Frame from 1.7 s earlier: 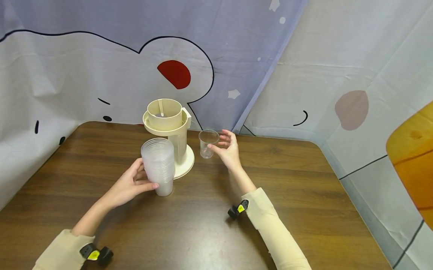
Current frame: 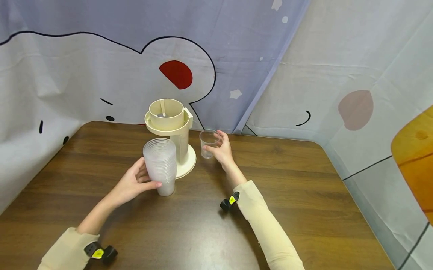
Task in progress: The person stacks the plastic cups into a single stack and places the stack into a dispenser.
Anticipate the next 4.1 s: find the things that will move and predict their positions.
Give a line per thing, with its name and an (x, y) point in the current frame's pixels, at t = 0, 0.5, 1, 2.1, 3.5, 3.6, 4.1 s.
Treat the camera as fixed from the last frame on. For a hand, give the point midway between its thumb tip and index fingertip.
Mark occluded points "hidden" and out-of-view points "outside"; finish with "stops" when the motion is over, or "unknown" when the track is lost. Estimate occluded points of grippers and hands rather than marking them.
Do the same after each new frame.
single clear plastic cup: (209, 144) (209, 144) (210, 145) (208, 138) (193, 131) (191, 130) (183, 128)
right hand: (211, 139) (211, 139) (211, 139) (209, 131) (192, 120) (190, 120) (185, 119)

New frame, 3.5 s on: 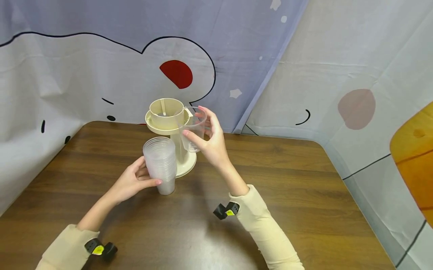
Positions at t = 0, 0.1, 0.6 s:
single clear plastic cup: (193, 129) (191, 128) (183, 126)

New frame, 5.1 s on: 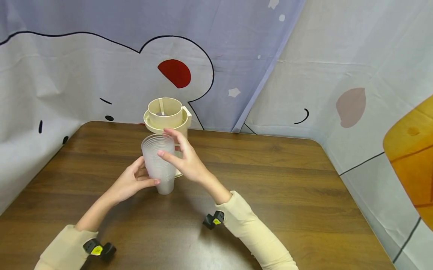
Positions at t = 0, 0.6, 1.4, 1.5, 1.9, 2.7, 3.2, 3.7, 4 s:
stack of translucent plastic cups: (160, 167) (160, 166) (161, 164) (161, 165) (161, 164) (162, 164) (162, 163) (163, 156) (164, 147)
left hand: (158, 165) (158, 165) (159, 166) (159, 166) (159, 168) (160, 169) (160, 169) (159, 161) (159, 156)
right hand: (163, 141) (164, 142) (167, 152) (168, 153) (172, 163) (172, 168) (172, 167) (174, 159) (174, 153)

